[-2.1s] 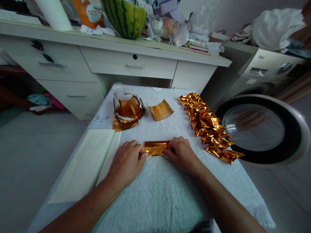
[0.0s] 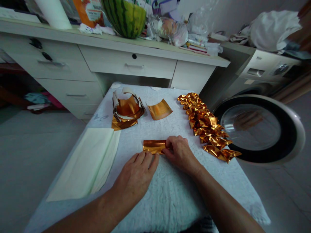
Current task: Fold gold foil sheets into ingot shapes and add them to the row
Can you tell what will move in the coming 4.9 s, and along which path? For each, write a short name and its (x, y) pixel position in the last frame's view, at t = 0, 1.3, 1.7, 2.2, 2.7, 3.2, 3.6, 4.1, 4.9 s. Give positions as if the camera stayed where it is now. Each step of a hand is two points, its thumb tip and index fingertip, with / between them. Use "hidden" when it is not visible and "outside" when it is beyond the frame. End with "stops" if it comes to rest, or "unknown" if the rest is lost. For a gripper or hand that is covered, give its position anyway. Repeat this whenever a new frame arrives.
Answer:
gold foil sheet with white backing: (155, 146) (152, 146) (152, 146) (156, 147) (156, 147) (156, 146) (158, 148) (159, 141) (156, 148)
left hand: (145, 165)/(156, 156) (139, 165)/(148, 157) (140, 166)/(147, 159) (139, 165)/(148, 157) (139, 164)/(147, 160) (146, 156)/(146, 161) (147, 152)/(148, 151) (149, 146)/(148, 141) (148, 141)/(146, 137)
right hand: (164, 150)/(167, 150) (149, 151)/(156, 147) (154, 152)/(155, 141) (166, 150)/(165, 133) (171, 151)/(168, 130) (167, 149)/(167, 141) (168, 150)/(169, 149) (169, 145)/(170, 147) (167, 144)/(170, 145)

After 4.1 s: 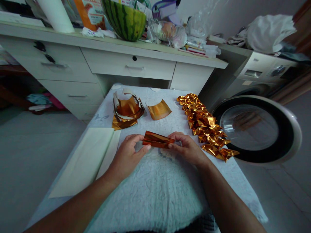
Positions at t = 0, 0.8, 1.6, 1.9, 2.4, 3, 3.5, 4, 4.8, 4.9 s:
gold foil sheet with white backing: (158, 140) (156, 146) (152, 141) (153, 136) (153, 139) (153, 144) (154, 149) (155, 152) stops
left hand: (149, 145)/(148, 140) (147, 140)/(146, 136) (158, 152)/(155, 140) (153, 146)/(151, 147) (146, 137)/(149, 134) (143, 140)/(138, 132) (144, 148)/(146, 149) (147, 152)/(159, 150) (157, 172)/(159, 150) (156, 167)/(159, 150)
right hand: (168, 144)/(169, 146) (166, 142)/(169, 144) (159, 148)/(156, 142) (159, 152)/(153, 143) (166, 138)/(166, 137) (164, 140)/(167, 137) (163, 144)/(162, 145) (164, 145)/(160, 145) (168, 155)/(161, 152) (168, 155)/(162, 153)

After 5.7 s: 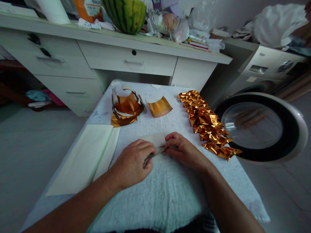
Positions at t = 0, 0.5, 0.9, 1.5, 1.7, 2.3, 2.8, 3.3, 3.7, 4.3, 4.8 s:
left hand: (149, 160)/(155, 157) (150, 148)/(151, 149) (149, 149)/(150, 149) (150, 148)/(148, 150) (149, 148)/(148, 148) (150, 146)/(148, 130) (152, 147)/(152, 148) (151, 146)/(153, 145) (150, 145)/(151, 143) (151, 145)/(152, 147) (153, 148)/(153, 146)
right hand: (167, 152)/(164, 153) (165, 147)/(166, 149) (164, 146)/(165, 142) (164, 145)/(165, 143) (165, 146)/(164, 145) (165, 146)/(164, 138) (162, 145)/(162, 145) (163, 144)/(163, 147) stops

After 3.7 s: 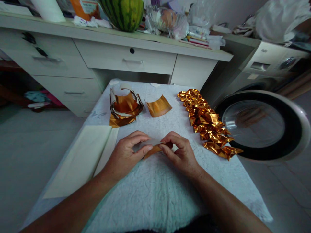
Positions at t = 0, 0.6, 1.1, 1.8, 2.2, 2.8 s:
gold foil sheet with white backing: (152, 147) (152, 147) (151, 146) (153, 143) (155, 143) (155, 139)
left hand: (149, 145)/(151, 144) (150, 146)/(151, 147) (152, 148)/(153, 147) (149, 145)/(149, 128) (149, 144)/(154, 136) (157, 157)/(166, 149)
right hand: (161, 146)/(162, 148) (161, 146)/(162, 149) (161, 146)/(162, 150) (164, 137)/(165, 139) (166, 139)/(167, 133) (168, 140)/(167, 133)

